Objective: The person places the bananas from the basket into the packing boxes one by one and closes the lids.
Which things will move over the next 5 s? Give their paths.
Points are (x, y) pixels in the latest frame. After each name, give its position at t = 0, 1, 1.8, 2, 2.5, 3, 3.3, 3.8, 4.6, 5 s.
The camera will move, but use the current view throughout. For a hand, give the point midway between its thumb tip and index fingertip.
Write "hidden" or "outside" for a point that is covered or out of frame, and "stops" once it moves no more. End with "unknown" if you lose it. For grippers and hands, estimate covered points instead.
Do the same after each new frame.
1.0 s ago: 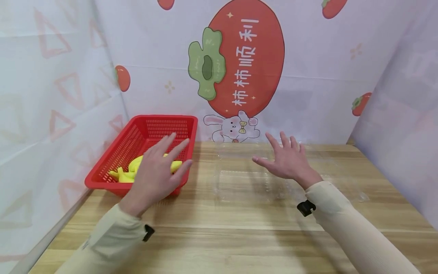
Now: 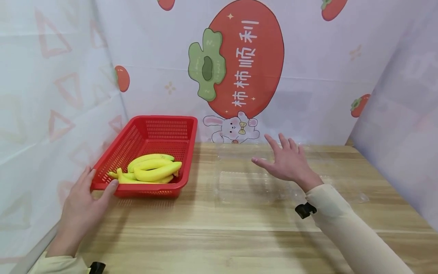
right hand: (260, 148) (227, 137) (179, 137) (169, 139) (150, 138) (145, 134) (151, 132) (141, 143) (140, 165) (141, 173)

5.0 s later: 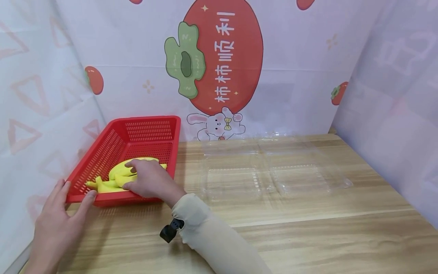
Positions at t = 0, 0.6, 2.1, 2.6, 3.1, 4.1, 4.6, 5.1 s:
small curved yellow banana: (125, 180) (125, 182) (124, 171) (127, 160) (126, 161) (122, 157) (134, 153) (155, 153)
right hand: (120, 179) (124, 187) (115, 173) (120, 162) (120, 163) (122, 160) (136, 156) (157, 157)

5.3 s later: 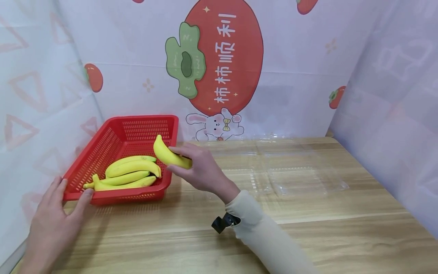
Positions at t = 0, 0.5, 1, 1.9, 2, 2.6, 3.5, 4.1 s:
small curved yellow banana: (170, 156) (195, 156) (214, 156) (227, 153) (228, 155) (222, 169) (223, 179) (223, 179)
right hand: (166, 159) (191, 160) (210, 158) (224, 157) (224, 158) (220, 173) (222, 183) (222, 182)

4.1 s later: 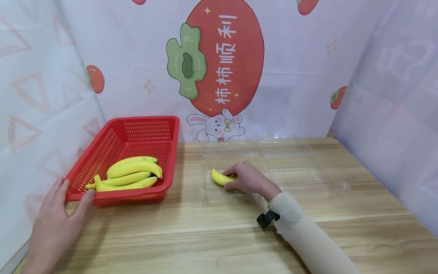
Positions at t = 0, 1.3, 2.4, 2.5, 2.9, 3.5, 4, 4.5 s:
right hand: (223, 182) (223, 164) (224, 164) (224, 164) (224, 163) (215, 159) (212, 158) (200, 153)

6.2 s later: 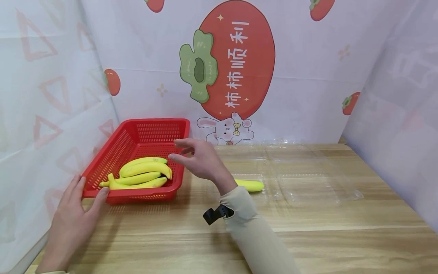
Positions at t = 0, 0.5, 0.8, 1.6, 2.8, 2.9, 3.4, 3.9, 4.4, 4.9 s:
long yellow banana: (138, 179) (138, 179) (138, 179) (138, 179) (138, 179) (138, 179) (138, 179) (133, 173) (135, 173) (130, 175)
right hand: (170, 151) (153, 155) (144, 158) (135, 172) (137, 177) (137, 178) (136, 182) (142, 188) (141, 189) (136, 188)

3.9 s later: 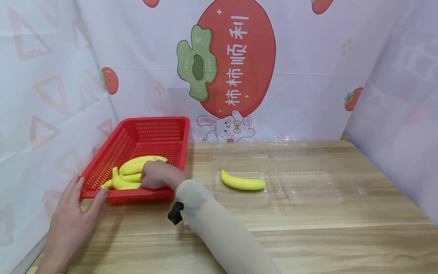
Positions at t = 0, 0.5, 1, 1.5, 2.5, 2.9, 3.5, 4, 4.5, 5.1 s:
long yellow banana: (132, 178) (133, 177) (129, 180) (129, 179) (125, 177) (129, 163) (134, 159) (134, 160) (136, 156) (143, 154)
right hand: (142, 190) (141, 190) (136, 190) (134, 188) (126, 177) (128, 164) (133, 158) (133, 159) (136, 155) (147, 153)

